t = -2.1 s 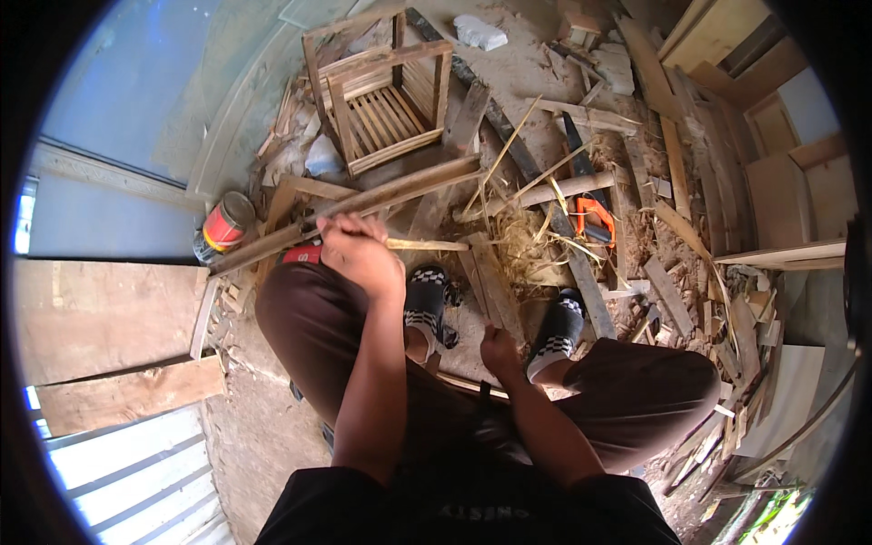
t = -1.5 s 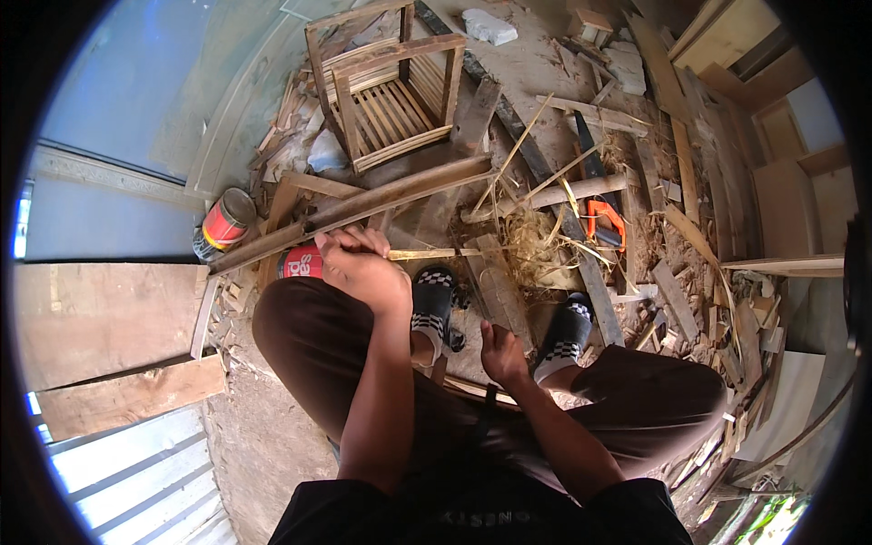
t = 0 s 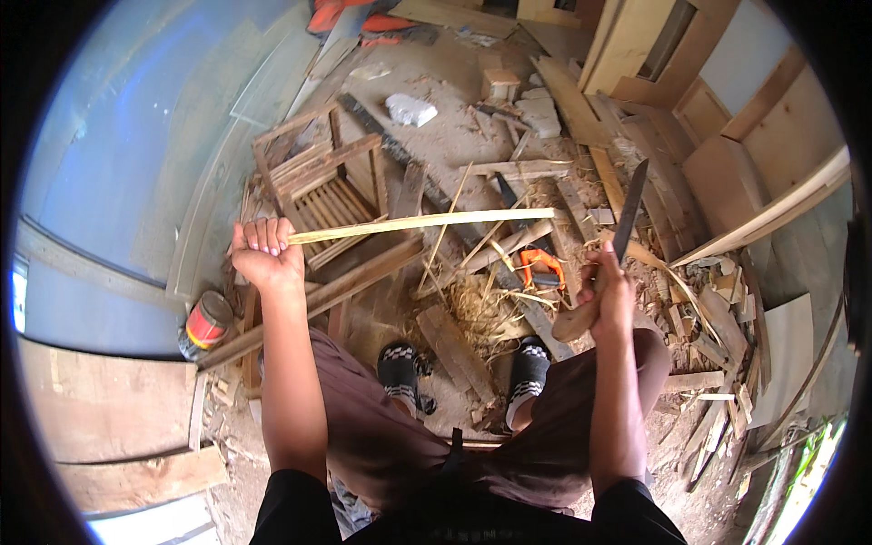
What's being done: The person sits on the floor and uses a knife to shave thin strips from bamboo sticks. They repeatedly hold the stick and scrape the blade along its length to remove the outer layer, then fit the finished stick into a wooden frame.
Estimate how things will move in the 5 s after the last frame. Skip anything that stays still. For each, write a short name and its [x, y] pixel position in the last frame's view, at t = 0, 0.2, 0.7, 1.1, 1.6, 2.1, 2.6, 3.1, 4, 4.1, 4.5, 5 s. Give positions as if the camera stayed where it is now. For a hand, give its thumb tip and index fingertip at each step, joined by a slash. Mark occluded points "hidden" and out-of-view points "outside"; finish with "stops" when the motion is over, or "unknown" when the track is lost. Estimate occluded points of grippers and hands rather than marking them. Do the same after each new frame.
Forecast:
flat shaved bamboo strip: [416, 222] [463, 212] [470, 204] [464, 202] [447, 203] [386, 247] [463, 316] [489, 315] [480, 325] stops
large knife with wooden handle: [613, 252] [620, 236] [637, 232] [634, 236] [632, 241] [595, 237] [558, 286] [577, 318] [571, 301] [571, 289] [564, 306] [564, 306]
left hand: [235, 220]/[250, 248] [260, 201]/[273, 232] [289, 183]/[313, 191] [297, 188]/[312, 171] [272, 194]/[281, 180] [291, 243]/[300, 238] [382, 317]/[387, 319] [426, 324]/[409, 318] [439, 281]/[439, 283] [435, 283]/[435, 284] [429, 297]/[429, 294] [428, 303]/[429, 300]
right hand: [608, 243]/[590, 258] [611, 230]/[588, 242] [614, 224]/[604, 232] [614, 227]/[602, 218] [617, 219]/[612, 218] [604, 212]/[583, 219] [548, 260]/[550, 281] [557, 330]/[561, 335] [558, 317]/[576, 308] [545, 304]/[553, 297] [485, 314]/[488, 306] [493, 296]/[493, 297]

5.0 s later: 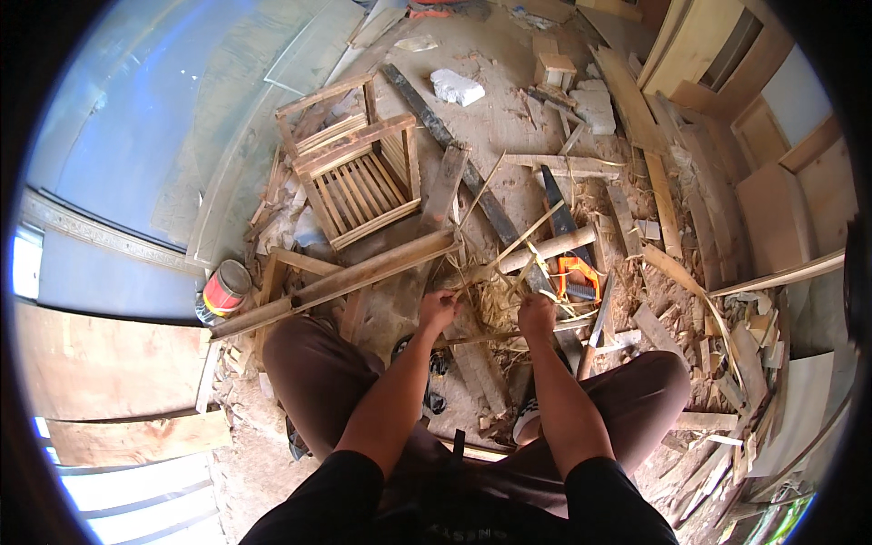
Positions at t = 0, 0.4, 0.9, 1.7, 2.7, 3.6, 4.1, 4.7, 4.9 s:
flat shaved bamboo strip: [497, 337] [497, 337] [497, 337] [497, 337] [293, 308] [308, 328] [470, 179] [508, 141] [448, 152]
slatted wooden frame: [352, 163] [352, 163] [352, 163] [352, 163] [352, 163] [352, 163] [352, 163] [352, 163] [367, 156]
left hand: [457, 298]/[458, 294] [466, 282]/[467, 277] [445, 299]/[447, 294] [461, 284]/[453, 271] [231, 289]/[230, 281] [213, 310]/[193, 289] [380, 250]/[389, 219] [333, 234]/[320, 223] [344, 233]/[333, 226]
right hand: [526, 301]/[526, 301] [553, 278]/[552, 281] [520, 296]/[520, 292] [592, 281]/[593, 280] [667, 330]/[678, 286] [456, 245]/[403, 227] [439, 207]/[409, 203] [490, 146]/[493, 153] [437, 144]/[441, 155]

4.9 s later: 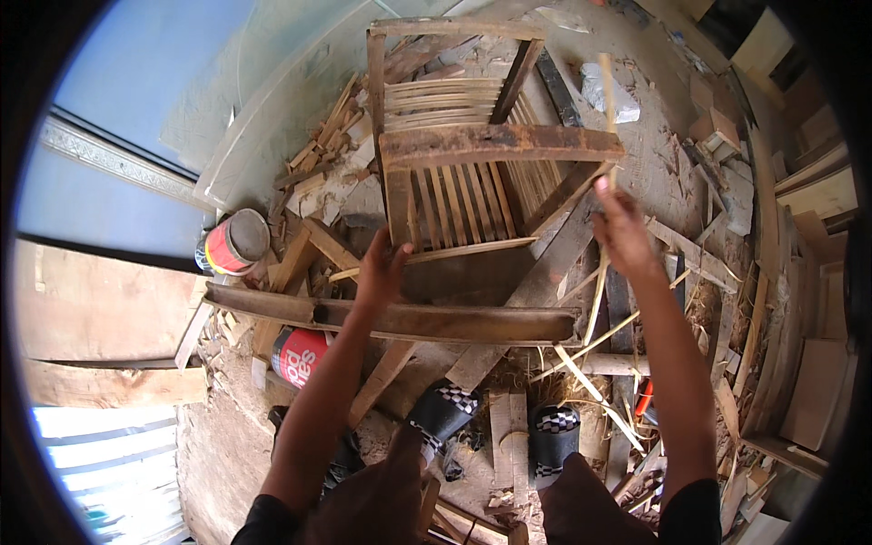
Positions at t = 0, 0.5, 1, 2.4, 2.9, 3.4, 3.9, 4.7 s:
flat shaved bamboo strip: [608, 204] [608, 124] [498, 183] [511, 256] [526, 250] [521, 251] [522, 248] [513, 253]
slatted wooden frame: [484, 150] [466, 158] [458, 170] [468, 171] stops
left hand: [409, 247]/[395, 227] [369, 201]/[376, 209] [344, 208]/[361, 193] [351, 223]/[345, 226] stops
right hand: [596, 183]/[588, 196] [579, 98]/[581, 117] [585, 210]/[568, 186] [605, 281]/[609, 259] [603, 271]/[601, 256] stops

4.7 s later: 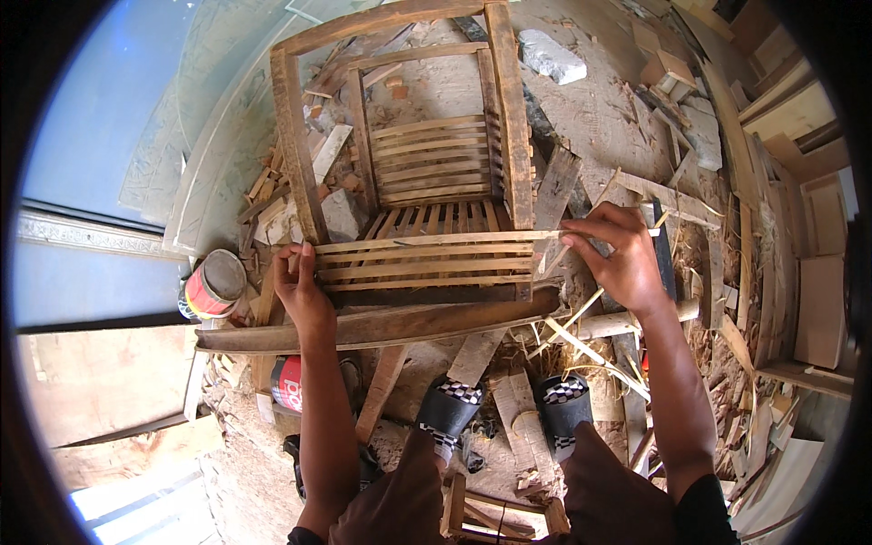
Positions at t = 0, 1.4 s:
right hand: [573, 237]/[571, 224] [548, 234]/[546, 225]

